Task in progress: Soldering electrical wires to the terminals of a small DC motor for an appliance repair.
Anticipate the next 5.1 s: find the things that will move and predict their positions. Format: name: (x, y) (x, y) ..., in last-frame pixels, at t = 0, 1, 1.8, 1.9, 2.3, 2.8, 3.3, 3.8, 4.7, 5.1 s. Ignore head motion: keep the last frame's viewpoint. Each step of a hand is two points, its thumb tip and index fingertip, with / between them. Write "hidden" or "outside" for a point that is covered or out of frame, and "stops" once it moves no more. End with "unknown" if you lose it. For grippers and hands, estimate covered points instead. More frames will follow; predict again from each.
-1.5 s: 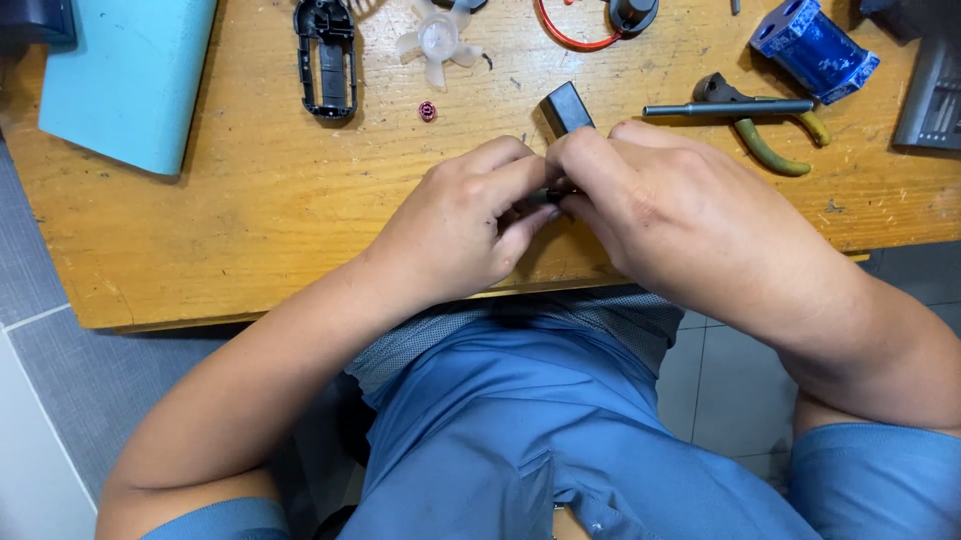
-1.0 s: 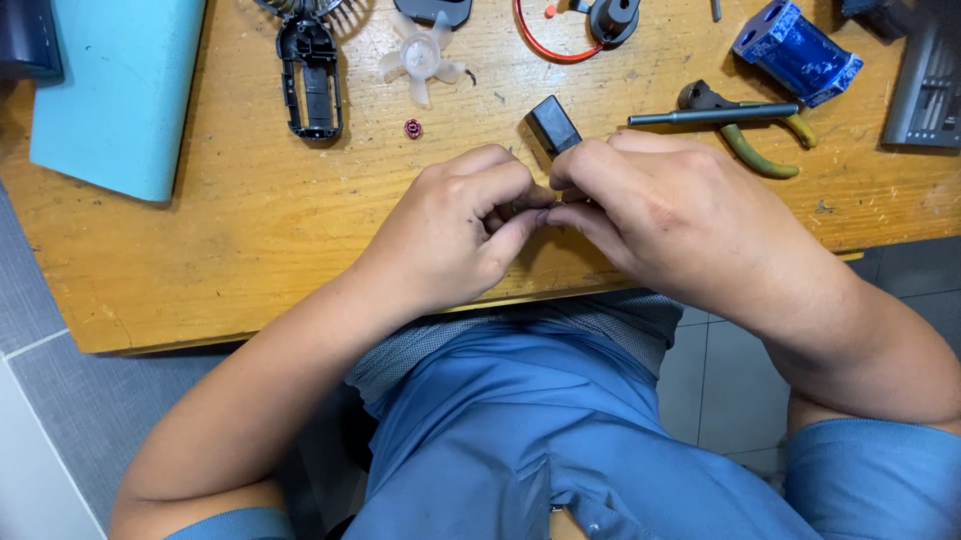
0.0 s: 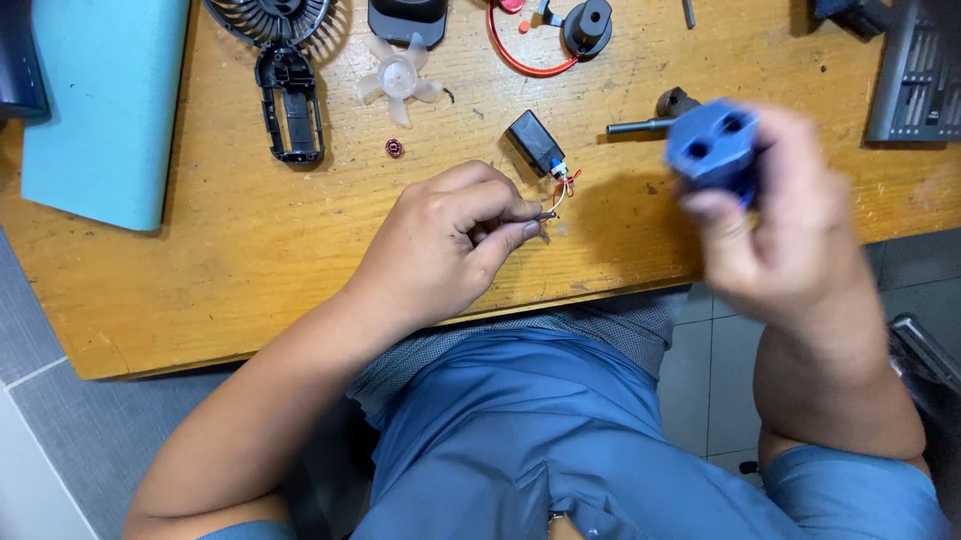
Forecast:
blue hexagonal block with two holes: (716, 152) (601, 239) (604, 262) (605, 265) (612, 265) (634, 206) (610, 216) (598, 228) (637, 227) (625, 223)
left hand: (533, 225)/(515, 229) (533, 223)/(515, 228) (528, 225)/(533, 216) (529, 223)/(536, 213) (526, 219)/(535, 206) (525, 217)/(538, 210) (527, 218)/(533, 212) stops
right hand: (699, 194)/(731, 108) (537, 220)/(563, 202) (540, 222)/(575, 221) (540, 223)/(575, 221) (551, 227)/(585, 215) (630, 247)/(656, 180) (617, 254)/(622, 182) (600, 263)/(608, 200) (621, 276)/(640, 212) (608, 271)/(627, 205)

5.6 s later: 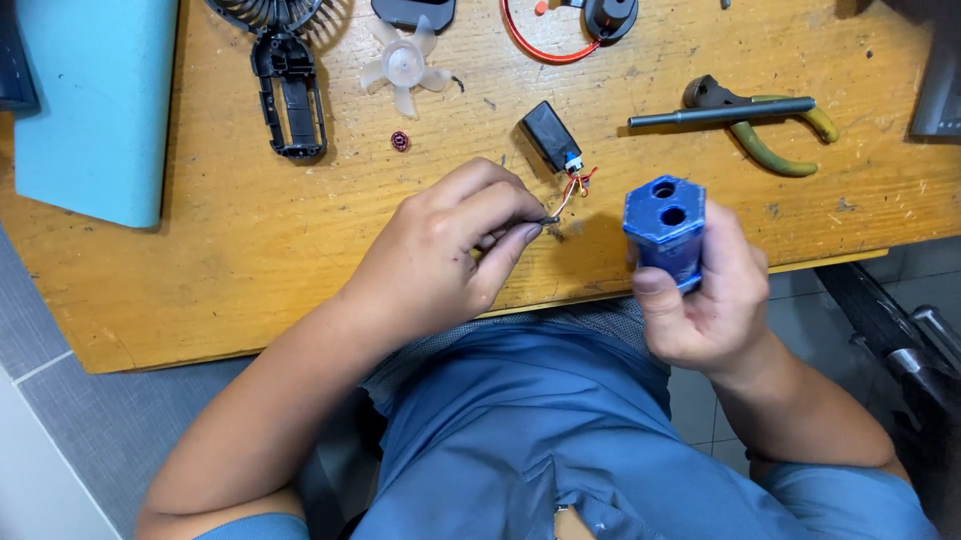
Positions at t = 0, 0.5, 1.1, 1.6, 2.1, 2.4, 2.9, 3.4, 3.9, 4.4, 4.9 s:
blue hexagonal block with two holes: (665, 228) (622, 247) (604, 246) (630, 243) (619, 262) (655, 265) (700, 158) (693, 117) stops
small metal screwdriver bit: (547, 220) (537, 228) (534, 226) (532, 227) (533, 232) (531, 228) (527, 222) (524, 222) (592, 206) (585, 231) (581, 221)
left hand: (531, 224)/(539, 219) (516, 227)/(531, 223) (513, 230)/(525, 224) (515, 232)/(525, 227) (514, 235)/(523, 229) (513, 231)/(525, 225) (512, 228)/(519, 220) (520, 229)/(521, 213) (525, 223)/(532, 181) (507, 208)/(532, 183) (509, 206)/(530, 177)
right hand: (639, 272)/(660, 211) (609, 291)/(646, 209) (595, 283)/(628, 209) (627, 275)/(646, 206) (604, 299)/(634, 223) (613, 305)/(638, 229) (690, 184)/(735, 118) (530, 230)/(536, 203) (590, 217)/(595, 196) (600, 240)/(604, 220) (594, 229)/(598, 211)

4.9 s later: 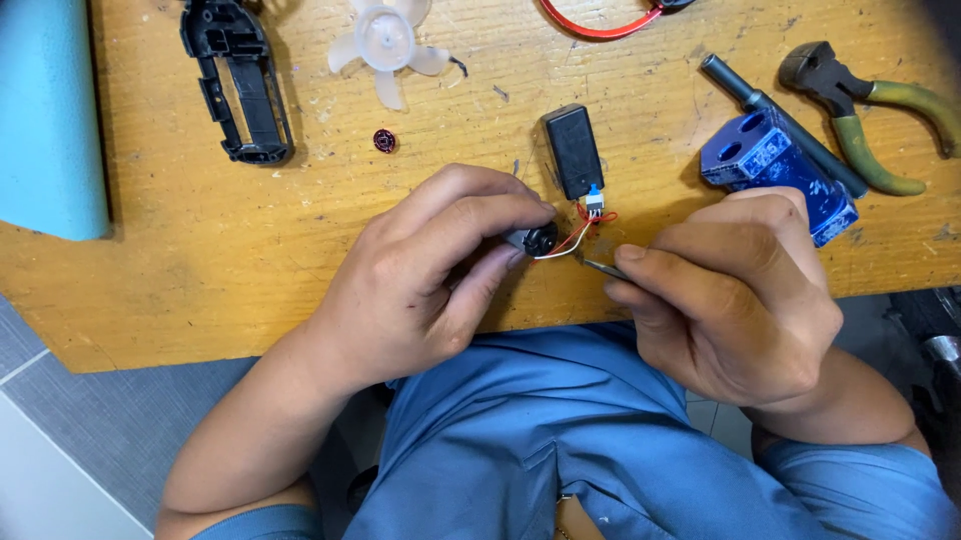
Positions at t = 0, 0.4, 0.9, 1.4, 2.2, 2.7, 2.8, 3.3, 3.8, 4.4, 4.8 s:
small silver DC motor with wires: (533, 239) (528, 236) (532, 253) (519, 234) (504, 206) (524, 227) (529, 223) (537, 237) (529, 243) stops
small metal screwdriver bit: (605, 268) (588, 249) (572, 249) (606, 236) (603, 231) (590, 238) (576, 244) (576, 238) (562, 241) (559, 234) (559, 228)
left hand: (515, 245)/(543, 210) (528, 258)/(538, 208) (531, 271)/(549, 232) (506, 250)/(525, 202) (473, 203)/(517, 172) (505, 239)/(532, 194) (511, 244)/(535, 195) (521, 253)/(544, 211) (511, 251)/(536, 222) (514, 259)/(532, 220) (518, 264)/(535, 220)
right hand: (621, 282)/(628, 256) (611, 268)/(600, 232) (579, 256)/(584, 227) (615, 257)/(617, 221) (618, 254)/(615, 216) (604, 254)/(608, 222) (596, 258)/(602, 228) (592, 246)/(606, 225) (574, 239)/(589, 231) (579, 222)/(602, 237) (576, 216)/(602, 228)

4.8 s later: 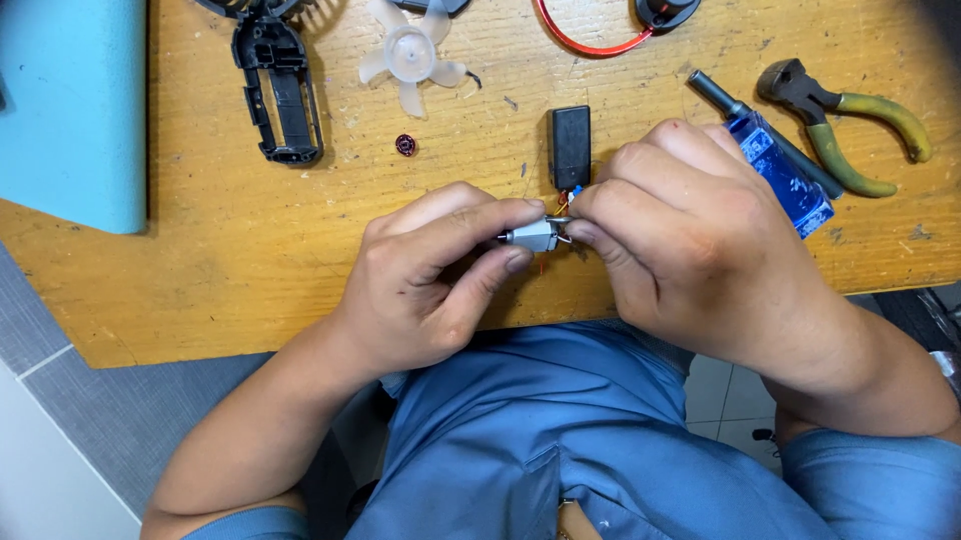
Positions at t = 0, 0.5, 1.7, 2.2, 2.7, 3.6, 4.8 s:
black battery pack with wires: (569, 147) (554, 142) (573, 192) (574, 194) (572, 194) (569, 184) (568, 182)
small metal screwdriver bit: (559, 219) (597, 239) (611, 220) (610, 226) (608, 224) (612, 209) (610, 202)
left hand: (521, 251)/(538, 210) (517, 247)/(529, 199) (514, 259)/(523, 204) (512, 255)/(518, 204) (515, 259)/(523, 209) (507, 250)/(524, 200) (511, 250)/(525, 199)
right hand: (575, 207)/(598, 219) (601, 238)/(606, 203) (600, 239)/(630, 200) (599, 244)/(626, 206) (601, 240)/(631, 206) (597, 224)/(633, 193) (586, 213)/(630, 186)

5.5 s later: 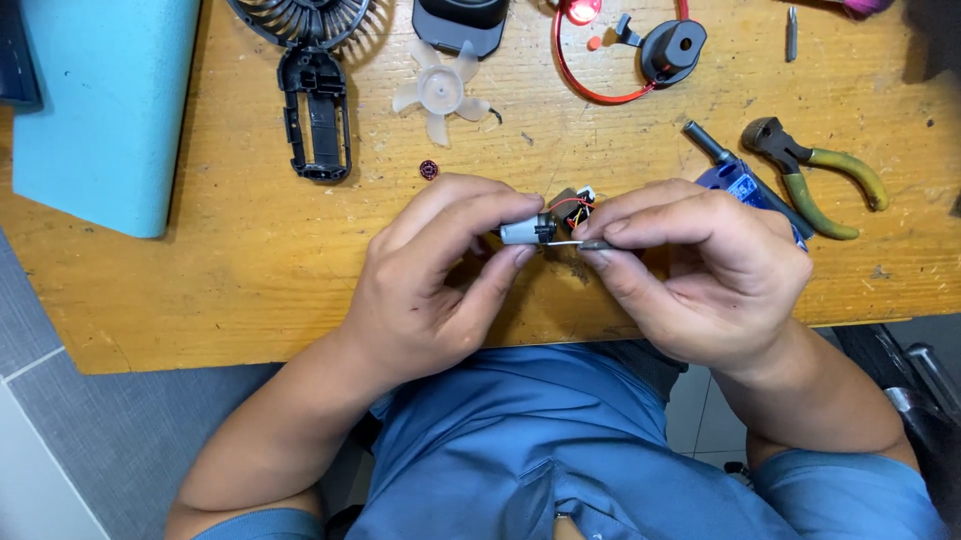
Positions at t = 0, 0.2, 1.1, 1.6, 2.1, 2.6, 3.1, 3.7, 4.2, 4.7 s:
small silver DC motor with wires: (526, 229) (526, 230) (523, 251) (516, 254) (514, 245) (523, 253) (529, 249) (507, 212) (495, 201) hidden
black battery pack with wires: (571, 208) (570, 211) (579, 209) (577, 204) (577, 201) (578, 202) (578, 202) (574, 219) (576, 232) (608, 234)
small metal screwdriver bit: (595, 245) (580, 259) (577, 247) (566, 243) (562, 250) (562, 254) (562, 250) hidden hidden hidden
left hand: (523, 244)/(534, 206) (513, 240)/(527, 210) (527, 255)/(513, 243) (522, 264)/(538, 218) (517, 252)/(522, 207) (527, 257)/(532, 219) (535, 259)/(537, 231) (506, 240)/(518, 201) (491, 244)/(514, 210) (673, 243)/(709, 206)
right hand: (587, 255)/(613, 235) (577, 261)/(595, 238) (597, 257)/(604, 225) (592, 252)/(599, 223) (587, 258)/(594, 227) (584, 261)/(592, 236) (587, 257)/(593, 236) (672, 168)/(689, 115) (626, 224)/(622, 210) (724, 219)/(723, 204)

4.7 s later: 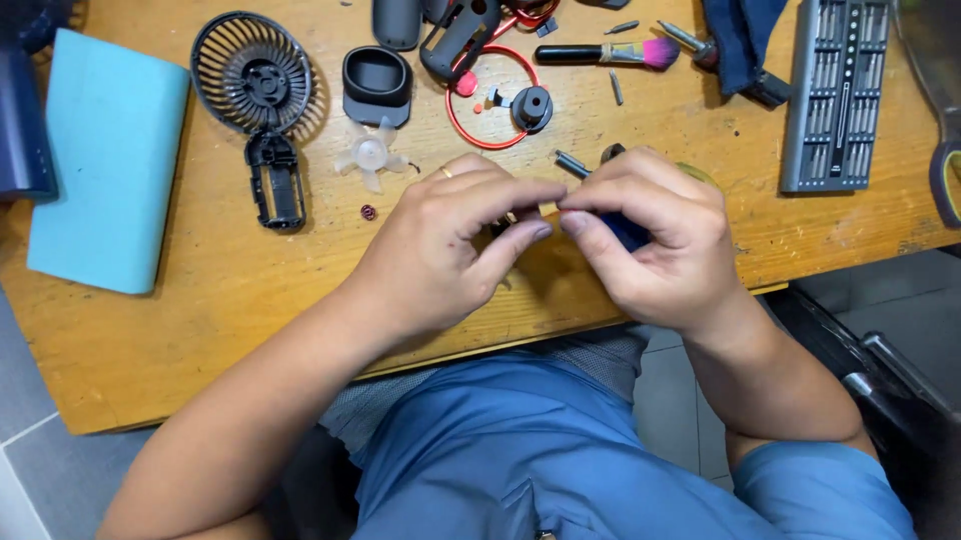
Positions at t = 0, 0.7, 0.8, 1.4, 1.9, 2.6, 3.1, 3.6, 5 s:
black battery pack with wires: (503, 226) (511, 216) (504, 221) (475, 194) hidden hidden hidden hidden hidden
yellow-handled end-cutting pliers: (661, 168) (680, 169) (668, 163) (612, 78) (579, 156) (560, 178) (565, 180) (560, 183) (546, 178)
dark gray screwdriver handle: (575, 165) (575, 165) (601, 141) (605, 104) (608, 74) stops
left hand: (545, 224)/(560, 193) (503, 194)/(504, 186) (502, 191)/(502, 186) (482, 171)/(483, 168) (479, 162)/(479, 160) (479, 160)/(470, 161) (488, 177)/(480, 169) (475, 165)/(470, 170) (460, 165)/(442, 186)
right hand: (574, 201)/(574, 191) (699, 188)/(702, 150) (687, 174)/(690, 141) (625, 101)/(607, 100) (567, 174)/(595, 153) (543, 199)/(587, 187) (545, 198)/(595, 192) (539, 195)/(585, 190) (524, 196)/(577, 185)

